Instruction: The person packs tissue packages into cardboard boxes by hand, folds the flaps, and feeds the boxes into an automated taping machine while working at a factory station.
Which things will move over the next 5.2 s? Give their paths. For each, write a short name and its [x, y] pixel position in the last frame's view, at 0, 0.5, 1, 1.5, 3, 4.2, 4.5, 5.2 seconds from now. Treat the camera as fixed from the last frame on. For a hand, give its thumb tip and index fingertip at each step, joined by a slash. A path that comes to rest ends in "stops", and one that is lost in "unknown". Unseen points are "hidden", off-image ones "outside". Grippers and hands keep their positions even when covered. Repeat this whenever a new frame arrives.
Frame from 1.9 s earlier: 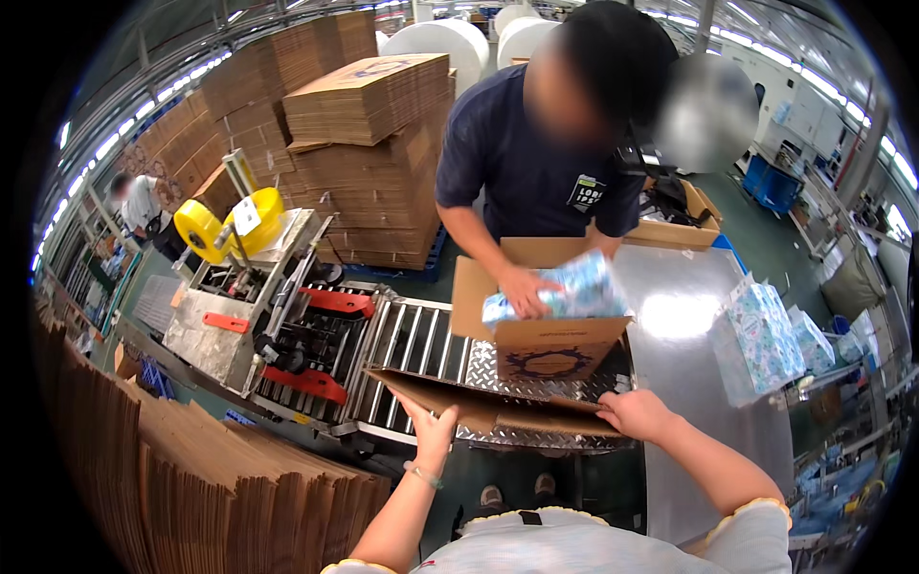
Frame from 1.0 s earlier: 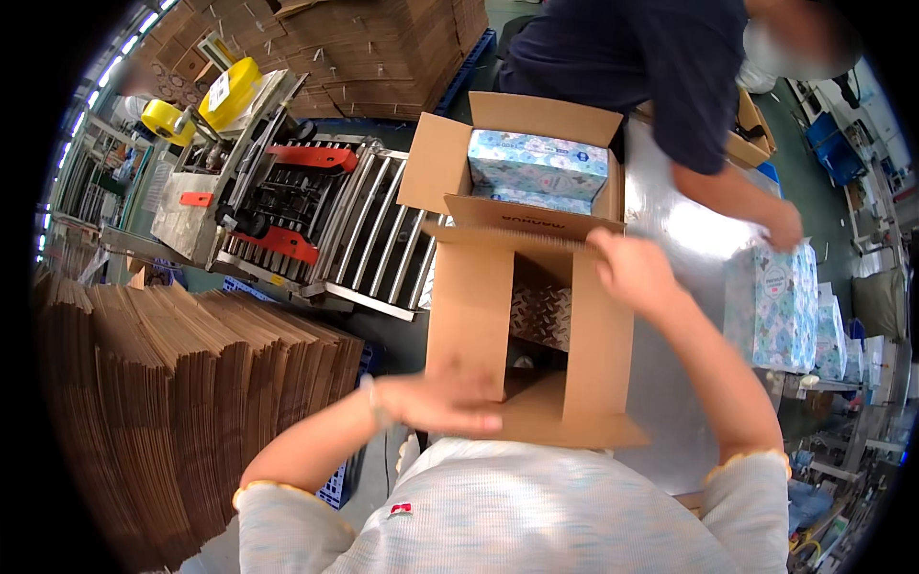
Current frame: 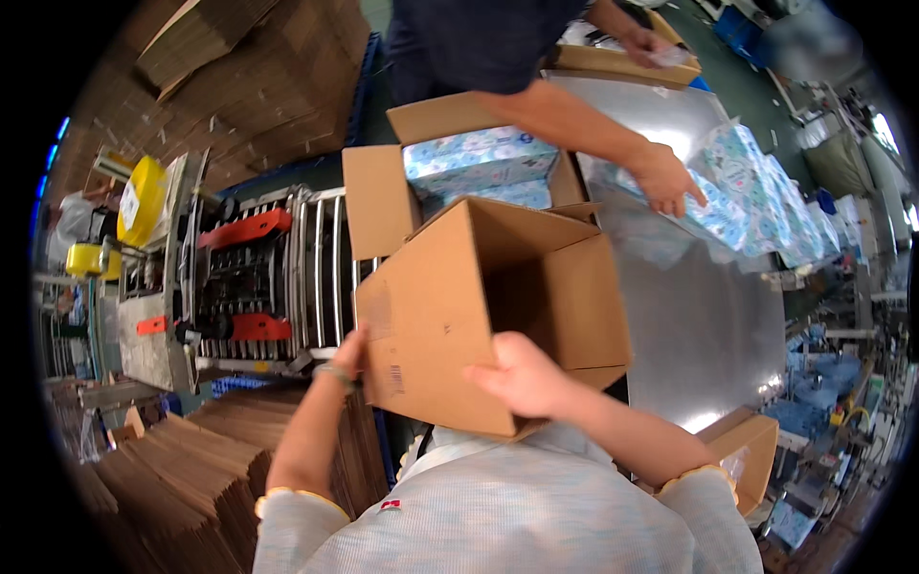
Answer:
brown cardboard box: [488, 316] [539, 303] [498, 303] [610, 276] [551, 304] stops
blue floral tissue pack: hidden [753, 197] [753, 197] [753, 197] [643, 225] [496, 359] [523, 355] [501, 346]
blue floral tissue pack: hidden [793, 209] [793, 209] [780, 215] [754, 318] [515, 323] [555, 309] [555, 309]
blue floral tissue pack: hidden hidden hidden hidden [824, 200] [824, 200] [824, 200] [789, 210]
blue floral tissue pack: hidden hidden hidden hidden [753, 227] [753, 227] [753, 227] [754, 251]
left hand: [363, 320]/[378, 330] [459, 326]/[437, 306] [393, 301]/[383, 280] [586, 285]/[598, 266] [677, 249]/[698, 230] [502, 391]/[482, 367] [516, 340]/[498, 327] [651, 289]/[665, 272]
right hand: [464, 373]/[459, 364] [607, 293]/[614, 260] [733, 208]/[754, 198] [771, 260]/[792, 246] [721, 354]/[752, 313] [516, 325]/[506, 309] [633, 198]/[628, 196] [683, 224]/[681, 224]

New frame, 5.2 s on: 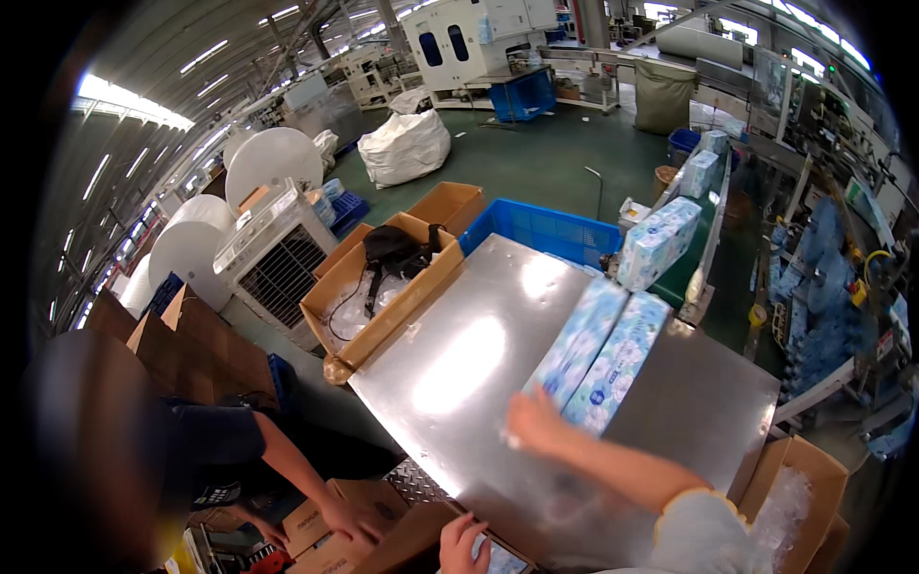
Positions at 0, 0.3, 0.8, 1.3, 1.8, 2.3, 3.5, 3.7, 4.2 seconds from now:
blue floral tissue pack: [577, 342] [511, 469] [404, 525] outside outside outside outside outside outside
blue floral tissue pack: [619, 362] [609, 375] [630, 494] [401, 512] [437, 553] [475, 552] [457, 553] stops
left hand: [487, 539]/[484, 524] [541, 499]/[519, 457] [408, 521]/[411, 489] outside outside [474, 563]/[456, 537] outside/[480, 561] outside/[480, 562] outside
right hand: [520, 426]/[520, 425] [574, 397]/[587, 387] [605, 507]/[613, 459] [451, 566]/[407, 563] [430, 561]/[404, 572] [700, 478]/[704, 459] [750, 542]/[751, 537] [777, 559]/[778, 555] [528, 563]/[529, 565]

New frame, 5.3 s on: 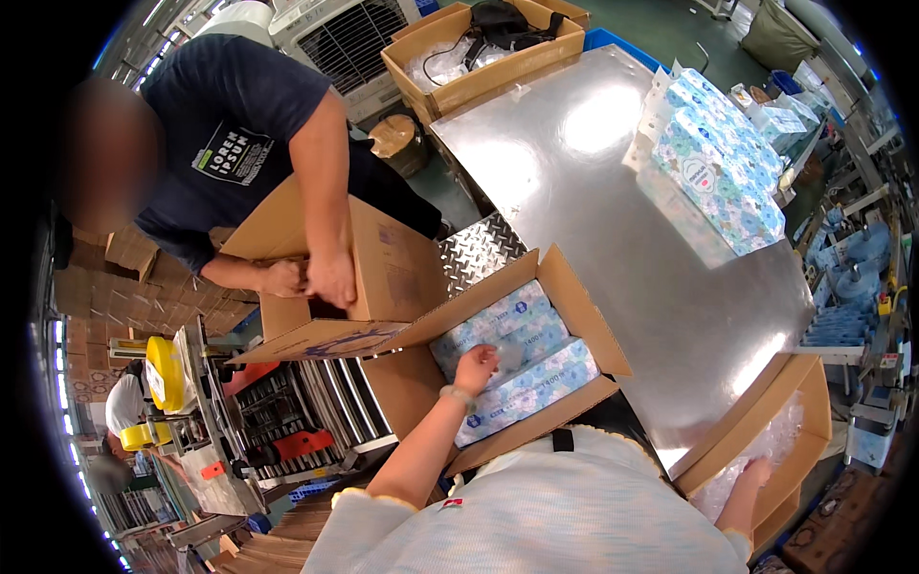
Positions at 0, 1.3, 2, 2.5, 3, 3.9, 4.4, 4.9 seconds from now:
brown cardboard box: [495, 366] [495, 366] [495, 366] [495, 366] [495, 366] [495, 366] [487, 374] [370, 427]
blue floral tissue pack: [711, 187] [722, 194] [713, 258] [690, 296] [506, 349] [517, 407] stops
blue floral tissue pack: [725, 143] [733, 138] [714, 208] [770, 305] [700, 305] [500, 368] stops
left hand: [497, 360]/[496, 352] [514, 337]/[518, 330] [674, 284]/[714, 247] [642, 318]/[687, 284] [467, 412]/[438, 381] [482, 375]/[447, 351] [421, 426]/[407, 419] [352, 449]/[334, 435]
right hand: [764, 455]/[763, 452] [750, 177]/[752, 161] [713, 246]/[702, 188] [747, 351]/[787, 316] [744, 316]/[712, 294] [514, 347]/[508, 304] [591, 319]/[590, 302] [430, 408]/[441, 369]

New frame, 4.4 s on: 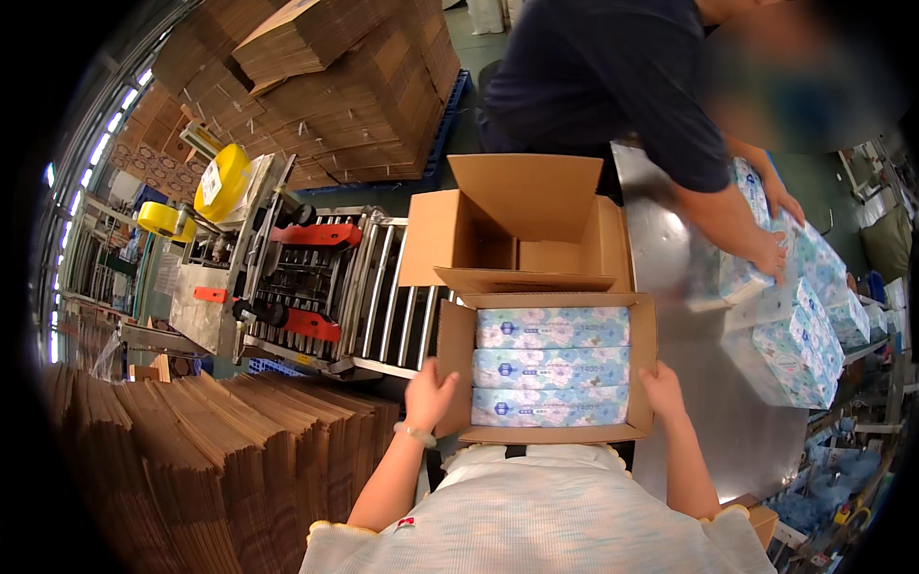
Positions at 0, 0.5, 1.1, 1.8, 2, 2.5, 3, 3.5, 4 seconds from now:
brown cardboard box: [549, 366] [411, 355] [389, 341] [355, 316] [330, 287] [287, 266] [267, 303] [267, 303] hidden
left hand: [457, 379]/[445, 365] [369, 364]/[355, 340] [415, 319]/[392, 271] [381, 332]/[375, 304] [361, 297]/[350, 274] [327, 290]/[311, 275] [270, 429]/[261, 419] unknown
right hand: [647, 369]/[652, 356] [475, 367]/[504, 339] [457, 366]/[485, 324] [430, 349]/[435, 356] [405, 303]/[423, 302] [351, 266]/[371, 255] [437, 383]/[449, 395] [505, 338]/[503, 346] [534, 359]/[535, 366]

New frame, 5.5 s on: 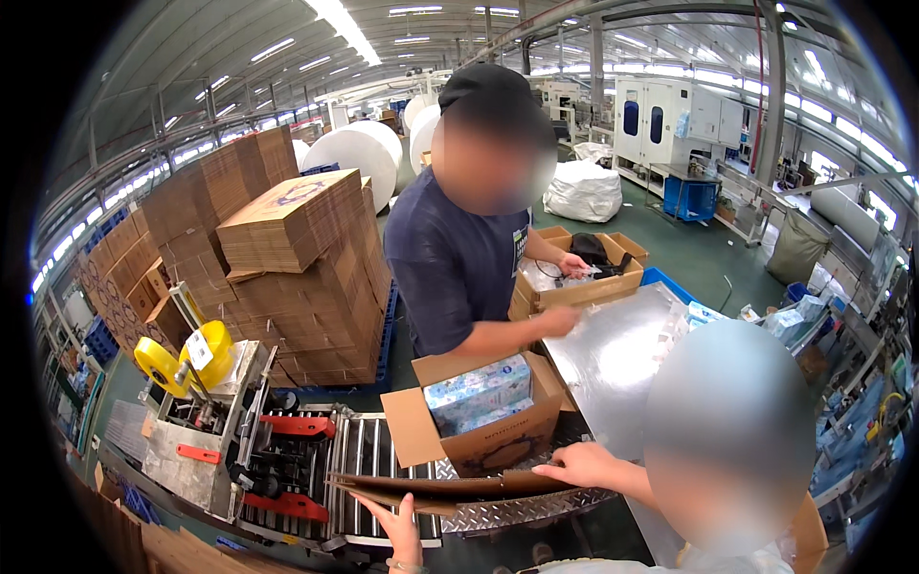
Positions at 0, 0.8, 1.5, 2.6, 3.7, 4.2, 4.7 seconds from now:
brown cardboard box: [459, 491] [560, 466] [533, 477] [543, 476] [603, 434] stops
blue floral tissue pack: hidden hidden hidden [697, 390] [675, 411] [663, 391] [550, 505]
blue floral tissue pack: hidden hidden hidden [722, 359] [738, 356] [704, 420] [655, 365]
left hand: [410, 499]/[356, 489] [540, 526]/[531, 495] [479, 494]/[468, 469] [465, 499]/[460, 496] [660, 425]/[676, 397] [620, 419]/[616, 379] [534, 526]/[543, 501]
right hand: [540, 471]/[560, 467] [583, 492]/[569, 480] [560, 418]/[559, 409] [604, 448]/[597, 423] [712, 359]/[722, 350] [683, 431]/[689, 413] [669, 414]/[697, 356]

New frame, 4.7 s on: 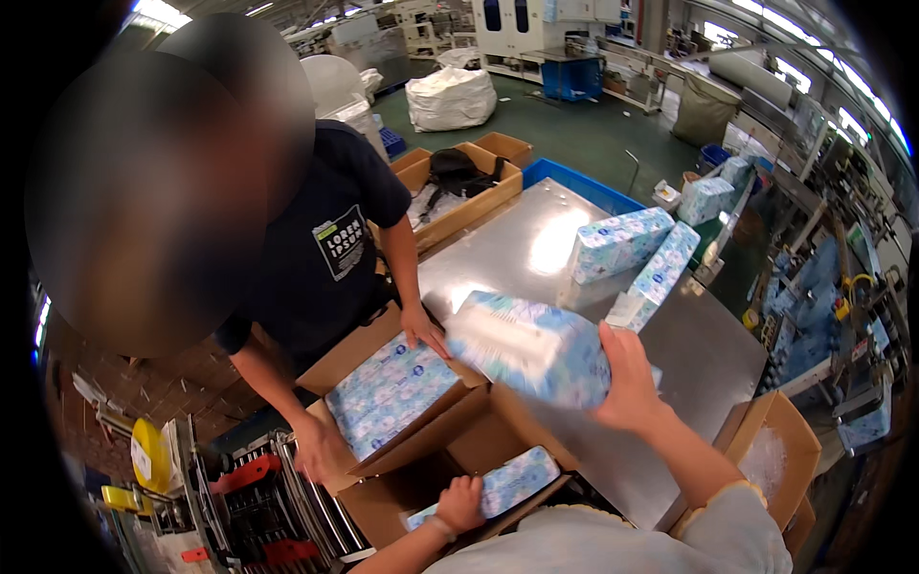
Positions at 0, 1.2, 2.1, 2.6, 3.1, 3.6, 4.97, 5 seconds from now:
blue floral tissue pack: [485, 491] [526, 456] [526, 456] [526, 456] hidden hidden hidden hidden
blue floral tissue pack: [531, 349] [489, 450] [489, 450] [489, 450] [489, 450] hidden hidden hidden
blue floral tissue pack: [622, 243] [622, 243] [533, 340] [508, 330] [485, 491] [506, 485] [520, 477] [520, 478]
blue floral tissue pack: [656, 276] [656, 276] [656, 276] [669, 381] [590, 344] [462, 451] [476, 462] [476, 462]
left hand: [480, 514]/[478, 486] [541, 474]/[544, 470] [538, 357]/[533, 328] [505, 342]/[503, 292] [470, 521]/[457, 487] [517, 503]/[502, 476] [534, 451]/[528, 449] [535, 457]/[528, 454]
right hand: [574, 397]/[594, 325] [741, 173]/[764, 157] [569, 290]/[570, 255] [657, 400]/[673, 344] [614, 386]/[645, 334] [471, 469]/[426, 475] [674, 392]/[679, 371] [675, 394]/[681, 372]

